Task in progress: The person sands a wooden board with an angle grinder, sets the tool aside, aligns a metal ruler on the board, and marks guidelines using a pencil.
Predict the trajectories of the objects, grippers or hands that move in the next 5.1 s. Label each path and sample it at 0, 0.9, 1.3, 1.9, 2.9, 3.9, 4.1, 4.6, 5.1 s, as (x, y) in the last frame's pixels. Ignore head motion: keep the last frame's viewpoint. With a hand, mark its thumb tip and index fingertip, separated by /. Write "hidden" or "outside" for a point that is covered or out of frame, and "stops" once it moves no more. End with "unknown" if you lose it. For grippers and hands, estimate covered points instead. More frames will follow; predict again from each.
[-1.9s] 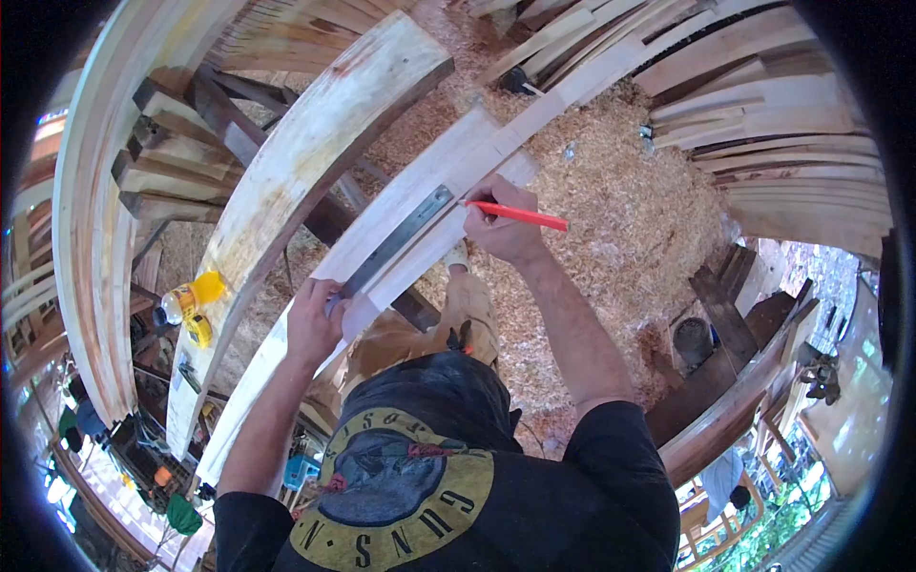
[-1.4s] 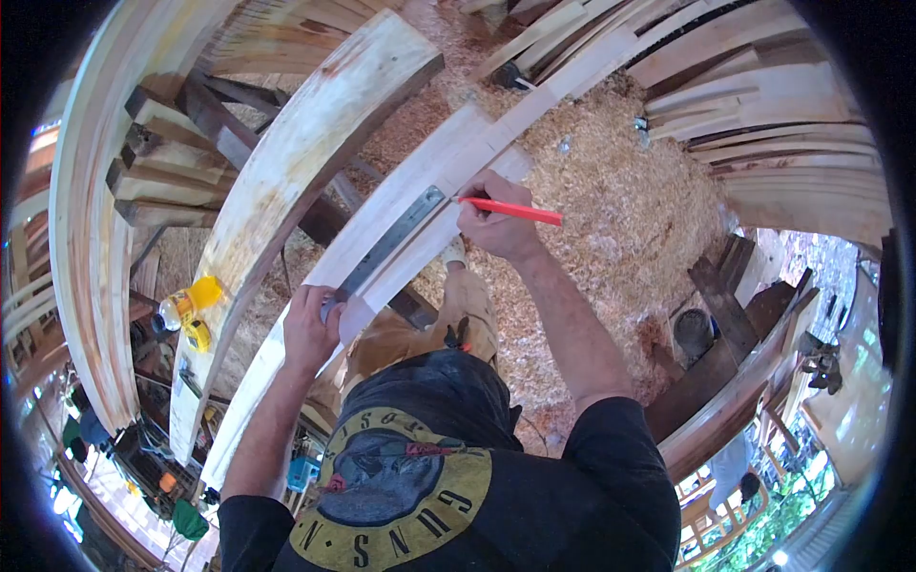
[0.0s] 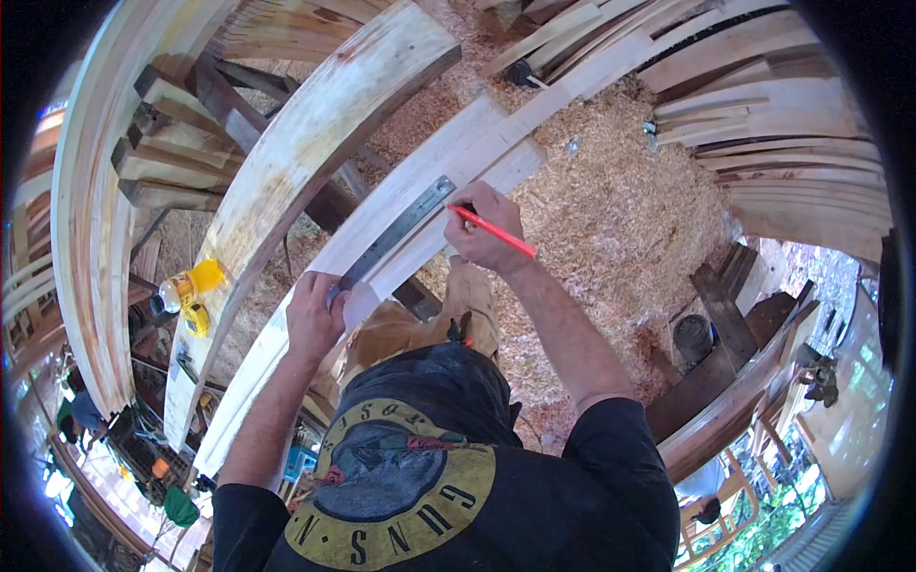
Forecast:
red carpenter pencil: (494, 230) (481, 237) (479, 237) (479, 237) (478, 236) (468, 246) stops
right hand: (451, 213)/(456, 201) (442, 220)/(444, 213) (441, 222)/(443, 213) (441, 220)/(442, 213) (440, 221)/(443, 212) (433, 231)/(436, 224) stops

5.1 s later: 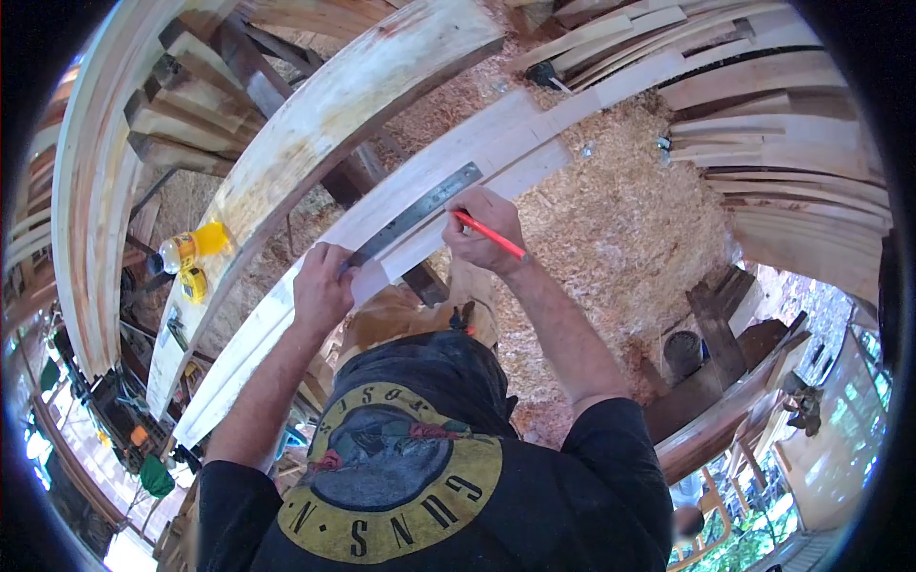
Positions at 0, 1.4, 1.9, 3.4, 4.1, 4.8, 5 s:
red carpenter pencil: (488, 233) (557, 198) (520, 190) (514, 216) (462, 246) stops
metal ruler: (412, 214) (413, 215) (408, 220) (384, 239) stops
left hand: (350, 272)/(347, 256) (352, 272)/(346, 258) (347, 277)/(339, 263) (327, 295)/(321, 281) stops
right hand: (452, 215)/(457, 209) (508, 177)/(507, 166) (477, 162)/(479, 151) (462, 205)/(459, 199) (425, 234)/(426, 226) stops

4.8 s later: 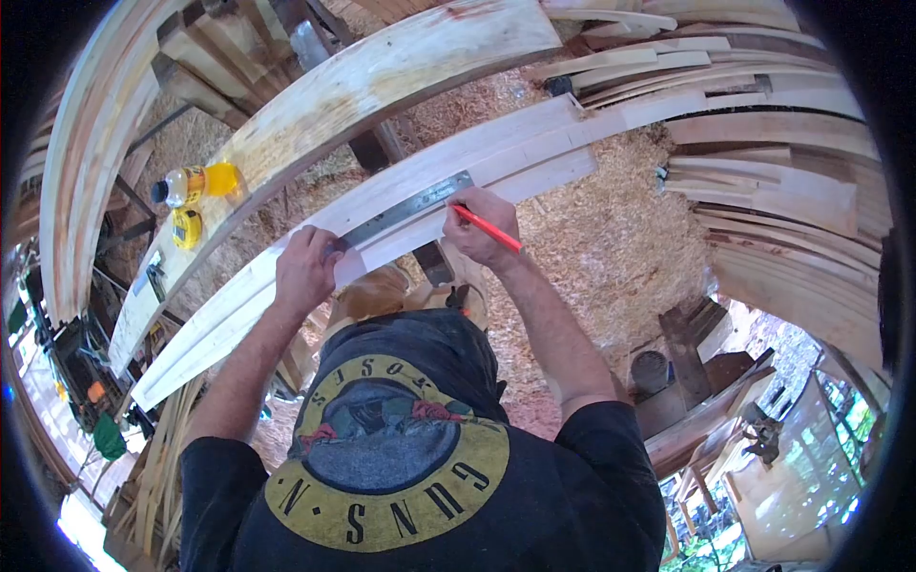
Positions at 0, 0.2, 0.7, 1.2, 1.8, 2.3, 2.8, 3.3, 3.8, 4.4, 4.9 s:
red carpenter pencil: (485, 227) (486, 226) (485, 225) (484, 224) (486, 225) (480, 231) (475, 228) (474, 228) (474, 228) (474, 229) (529, 215)
right hand: (451, 209)/(455, 202) (452, 209)/(454, 201) (452, 209)/(454, 203) (451, 209)/(453, 200) (450, 208)/(453, 200) (441, 215)/(445, 208) (440, 215)/(443, 205) (439, 214)/(443, 205) (438, 214)/(443, 207) (439, 214)/(442, 207) (490, 180)/(491, 168)

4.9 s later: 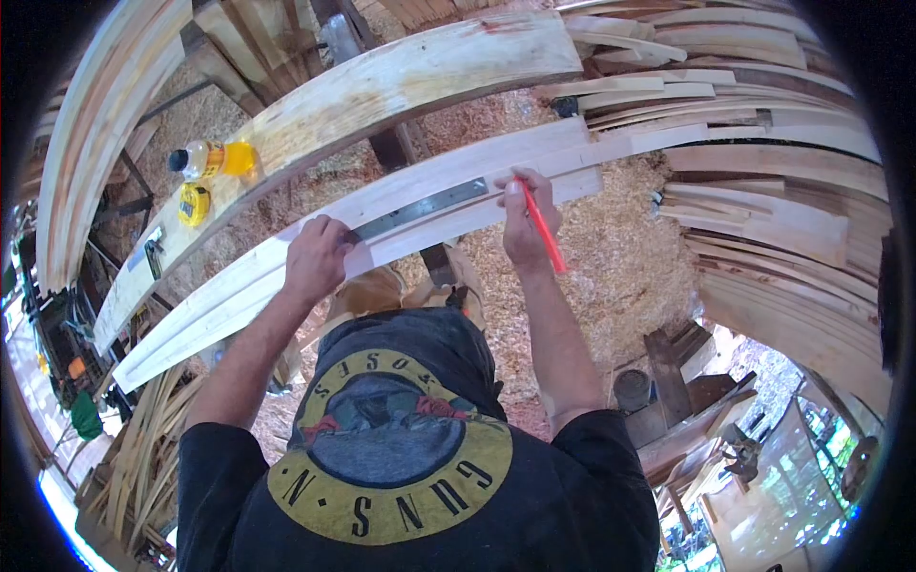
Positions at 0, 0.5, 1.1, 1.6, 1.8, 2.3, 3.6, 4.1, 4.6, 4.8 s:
red carpenter pencil: (540, 225) (509, 207) (494, 216) (495, 218) (497, 218) (524, 222) (457, 238) stops
metal ruler: (419, 210) (402, 217) (380, 228) stops
left hand: (347, 249)/(345, 234) (334, 255)/(330, 243) (315, 264)/(311, 251) stops
right hand: (507, 188)/(508, 178) (477, 185)/(480, 173) (455, 197)/(453, 186) (456, 197)/(454, 187) (458, 196)/(455, 187) (476, 207)/(469, 198) (422, 230)/(424, 221) stops

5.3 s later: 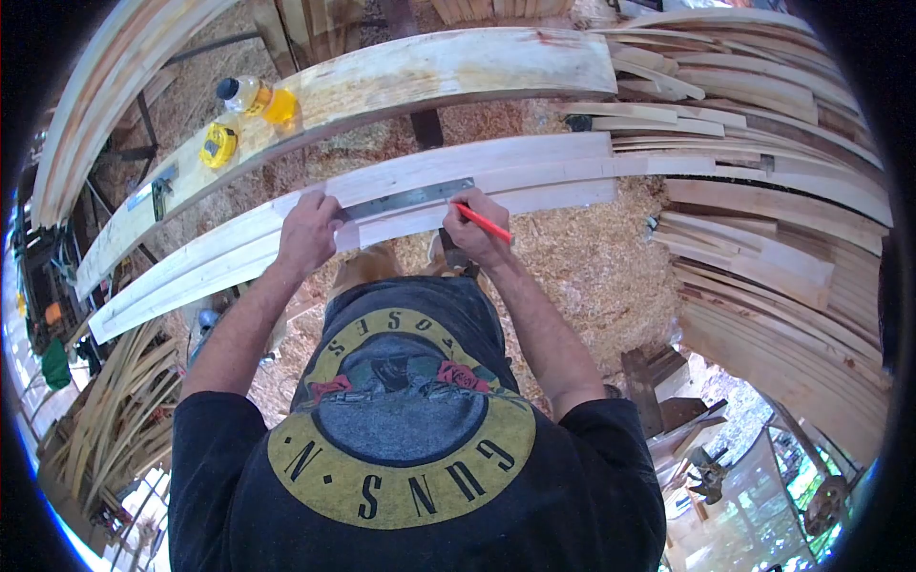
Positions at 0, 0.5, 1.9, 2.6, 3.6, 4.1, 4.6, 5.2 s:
red carpenter pencil: (481, 222) (483, 222) (470, 221) (470, 221) (470, 223) (470, 222) (498, 228) (527, 214)
right hand: (451, 205)/(454, 199) (451, 206)/(455, 200) (442, 210)/(444, 203) (441, 210)/(443, 204) (440, 210)/(443, 204) (440, 210)/(442, 204) (460, 215)/(463, 210) (503, 181)/(503, 168)

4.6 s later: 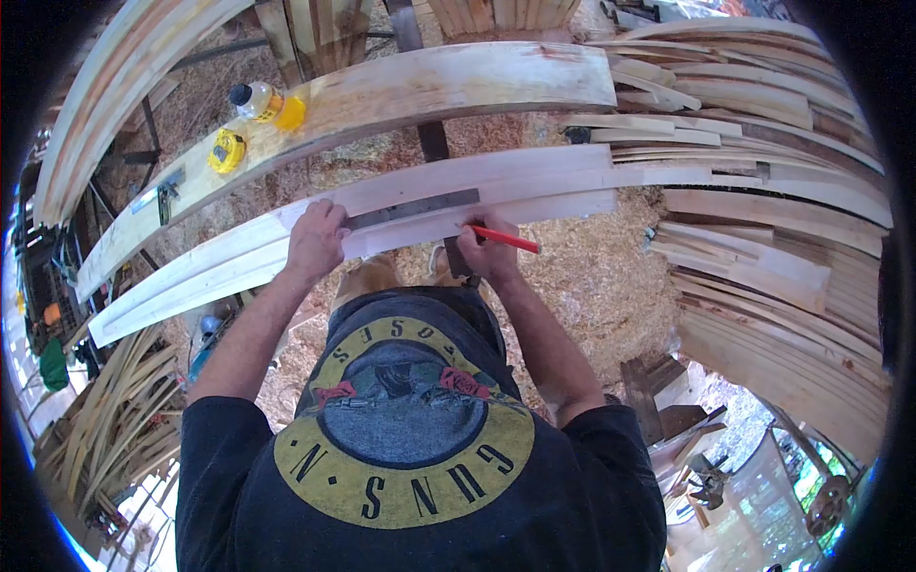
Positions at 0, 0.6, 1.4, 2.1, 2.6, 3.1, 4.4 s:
red carpenter pencil: (502, 237) (531, 224) (505, 231) (474, 240) (468, 247) (498, 247) (444, 248)
metal ruler: (412, 209) (412, 208) (411, 211) (378, 220) stops
left hand: (346, 234)/(342, 221) (346, 235)/(342, 222) (345, 233)/(340, 220) (313, 243)/(311, 232) stops
right hand: (466, 225)/(469, 220) (508, 192)/(508, 179) (494, 210)/(491, 189) (459, 217)/(452, 199) (451, 217)/(451, 204) (476, 218)/(476, 202) (419, 229)/(420, 221)

